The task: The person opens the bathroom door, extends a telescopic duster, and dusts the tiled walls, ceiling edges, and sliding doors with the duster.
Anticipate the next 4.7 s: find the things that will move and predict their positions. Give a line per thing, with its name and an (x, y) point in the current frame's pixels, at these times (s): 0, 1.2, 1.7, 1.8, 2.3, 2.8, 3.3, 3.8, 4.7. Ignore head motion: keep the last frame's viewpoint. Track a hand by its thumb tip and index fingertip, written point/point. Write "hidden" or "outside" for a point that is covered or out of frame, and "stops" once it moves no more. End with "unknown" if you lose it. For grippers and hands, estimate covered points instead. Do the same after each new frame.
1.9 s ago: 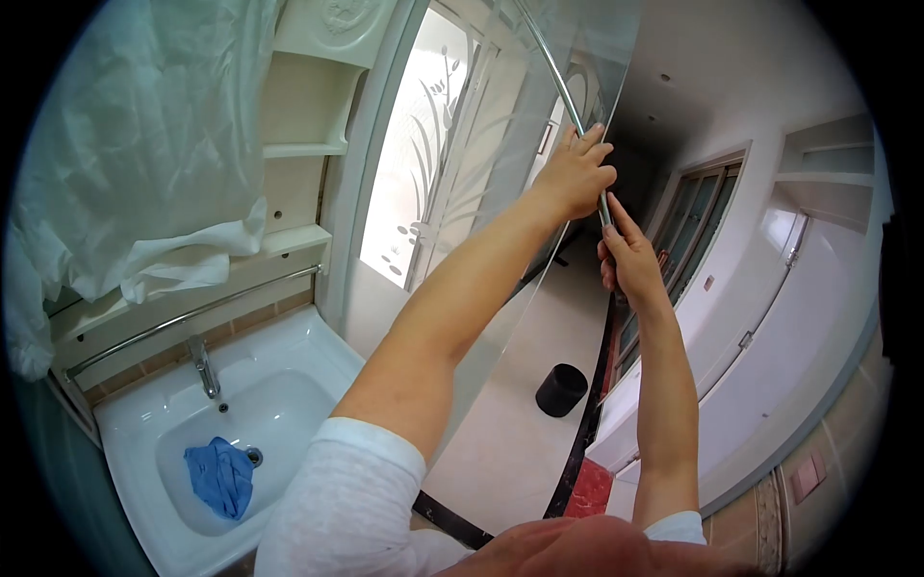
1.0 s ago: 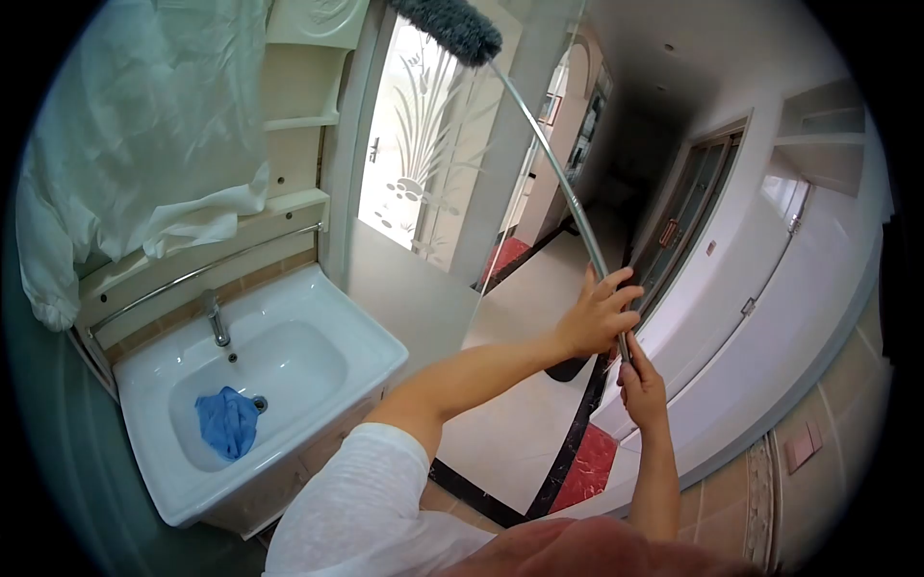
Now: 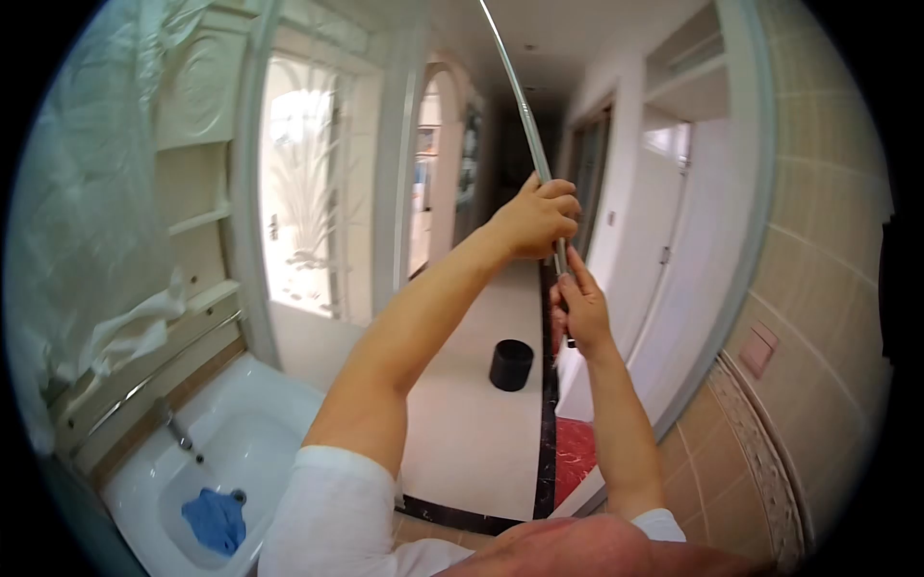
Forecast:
telescopic duster with fluffy gray head: (513, 79) (804, 101) (795, 116) (792, 130) (772, 212) (739, 315) (750, 330) hidden hidden
left hand: (557, 243)/(565, 240) (717, 291)/(746, 269) (583, 327)/(606, 302) (586, 323)/(605, 298) (681, 355)/(697, 328) (691, 437)/(695, 442) (669, 488)/(669, 493) (644, 556)/(641, 553) outside
right hand: (565, 280)/(567, 251) (809, 152)/(810, 131) (797, 160)/(801, 141) (792, 178)/(797, 158) (722, 367)/(737, 351) (626, 502)/(650, 488) (609, 545)/(631, 533) (632, 563)/(644, 560) unknown

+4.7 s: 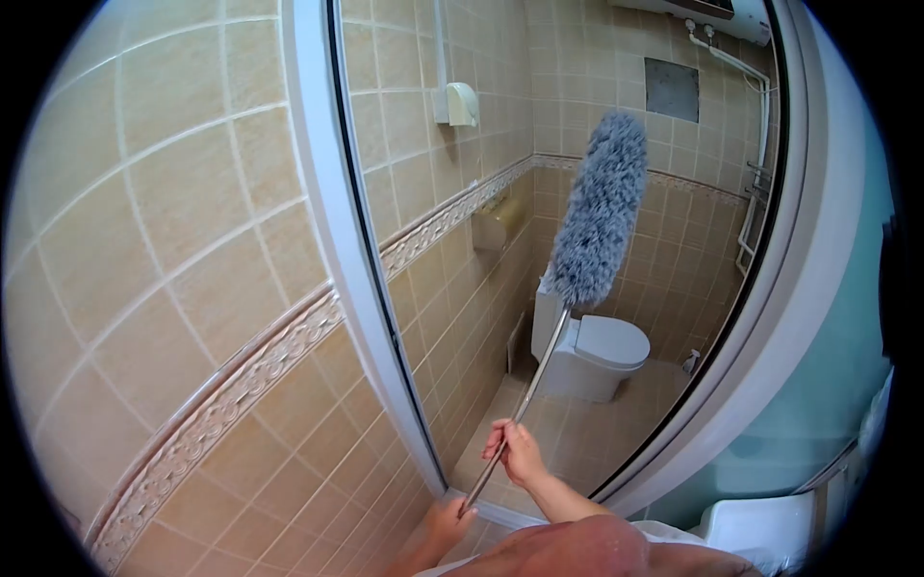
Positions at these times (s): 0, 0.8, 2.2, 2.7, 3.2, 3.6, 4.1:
telescopic duster with fluffy gray head: (562, 320) (558, 278) (567, 179) (523, 124) (525, 86) (526, 70) (518, 55)
left hand: (474, 511)/(467, 507) (496, 380)/(500, 374) (482, 338)/(482, 338) (483, 287)/(484, 293) (527, 215)/(522, 209) (504, 184)/(495, 169) (521, 126)/(518, 131)
right hand: (509, 424)/(490, 429) (528, 314)/(514, 319) (552, 191)/(540, 192) (508, 173)/(505, 162) (526, 187)/(524, 171) (528, 109)/(525, 92) (513, 74)/(509, 59)

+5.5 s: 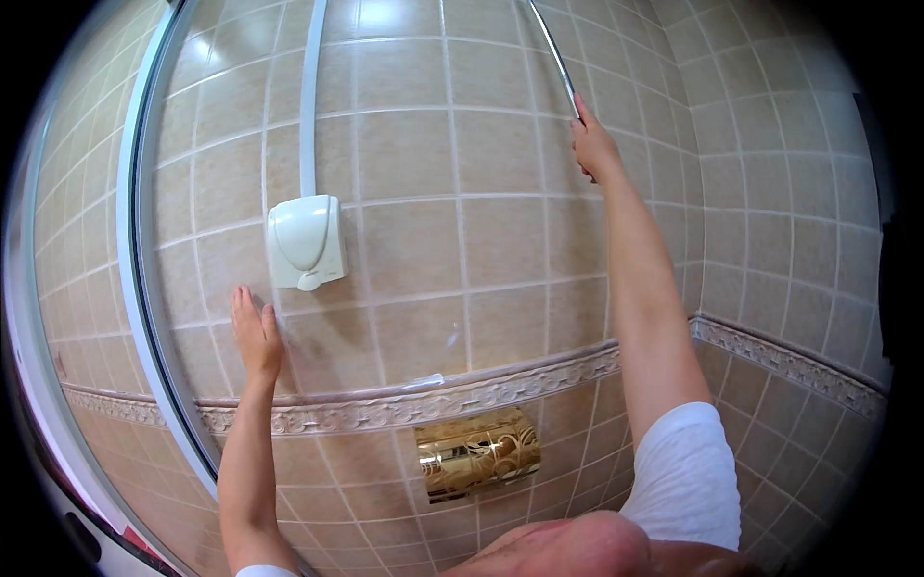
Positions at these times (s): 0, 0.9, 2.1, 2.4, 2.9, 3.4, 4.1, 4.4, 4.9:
telescopic duster with fluffy gray head: (554, 52) (651, 101) (385, 59) (351, 56) (351, 44) (227, 82) (128, 96) (111, 74) hidden
left hand: (267, 307)/(243, 287) (275, 311)/(248, 289) (276, 336)/(254, 301) (274, 339)/(254, 303) (275, 341)/(255, 305) (273, 342)/(256, 307) (185, 440)/(161, 408) unknown
right hand: (575, 124)/(577, 99) (646, 170)/(655, 150) (407, 145)/(416, 113) (380, 136)/(390, 104) (400, 143)/(404, 106) (253, 141)/(265, 105) (123, 171)/(142, 136) (95, 156)/(117, 121) unknown

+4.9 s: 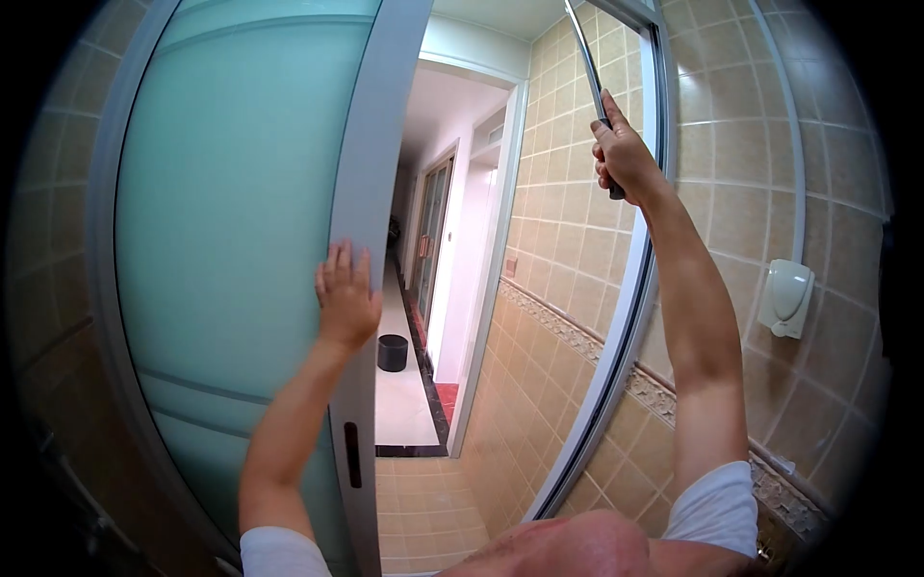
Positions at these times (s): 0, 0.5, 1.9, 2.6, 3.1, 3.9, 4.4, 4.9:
telescopic duster with fluffy gray head: (586, 55) (586, 38) (627, 49) (466, 22) (413, 5) (305, 3) (278, 3) (276, 8)
left hand: (372, 292)/(361, 250) (366, 303)/(362, 263) (361, 305)/(357, 265) (365, 305)/(363, 267) (356, 314)/(358, 278) (318, 335)/(327, 309) stops
right hand: (596, 126)/(605, 100) (619, 112)/(617, 82) (612, 100)/(626, 90) (460, 87)/(480, 64) (405, 82)/(433, 52) (272, 81)/(318, 44) (241, 81)/(293, 41) (238, 94)/(289, 50)

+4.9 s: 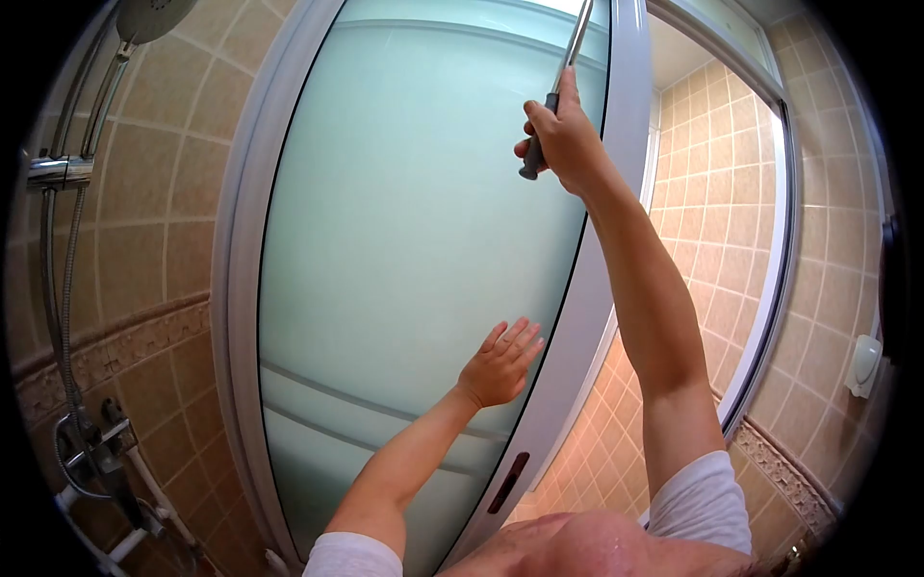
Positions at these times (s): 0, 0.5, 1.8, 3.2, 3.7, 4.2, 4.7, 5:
telescopic duster with fluffy gray head: (579, 35) (619, 57) (478, 12) (710, 148) (713, 159) (655, 175) (457, 124) (322, 95)
left hand: (519, 366)/(539, 344) (517, 365)/(538, 341) (280, 445)/(269, 413) (403, 534)/(379, 511) (422, 568)/(396, 550) outside outside unknown
right hand: (531, 108)/(571, 81) (612, 119)/(622, 92) (489, 83)/(493, 63) (714, 226)/(725, 199) (719, 265)/(720, 237) (665, 366)/(659, 336) (478, 373)/(451, 326) (320, 319)/(315, 269)

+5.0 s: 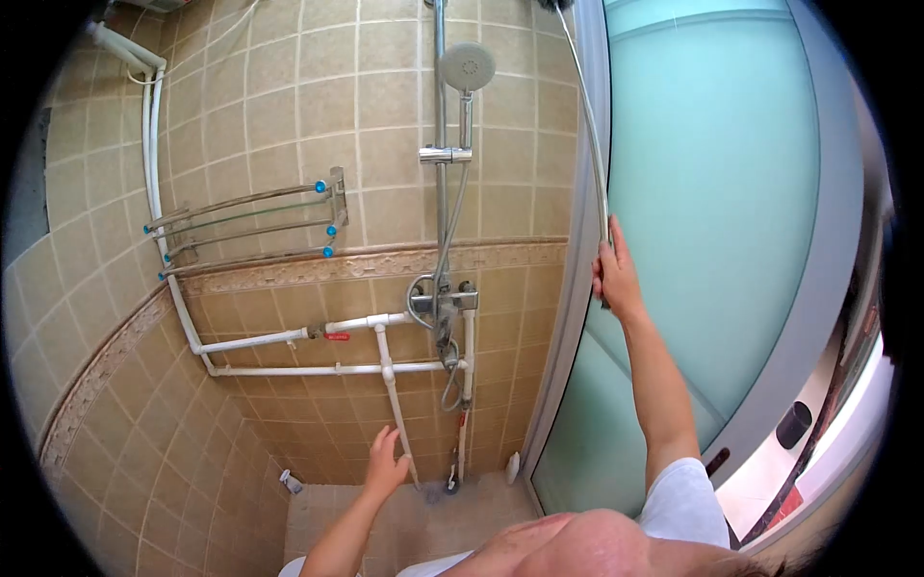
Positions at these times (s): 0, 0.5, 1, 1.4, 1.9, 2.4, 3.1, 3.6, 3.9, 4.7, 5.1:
telescopic duster with fluffy gray head: (589, 113) (582, 62) (528, 32) (513, 46) (560, 58) (539, 123) (383, 111) (381, 26) (361, 16) (345, 8) (325, 10)
left hand: (409, 457)/(398, 431) (399, 439)/(380, 422) (360, 489)/(336, 484) (358, 437)/(338, 429) (474, 229)/(468, 203) (506, 260)/(512, 251) (389, 306)/(396, 293) (317, 363)/(312, 349) (312, 373)/(307, 363) (312, 376)/(305, 368) (303, 389)/(297, 381)
right hand: (601, 245)/(608, 218) (580, 124)/(585, 107) (519, 64)/(527, 50) (524, 88)/(527, 72) (555, 104)/(562, 90) (513, 270)/(518, 249) (398, 285)/(405, 256) (379, 83)/(389, 66) (357, 60)/(370, 45) (365, 52)/(369, 37) (347, 58)/(349, 42)

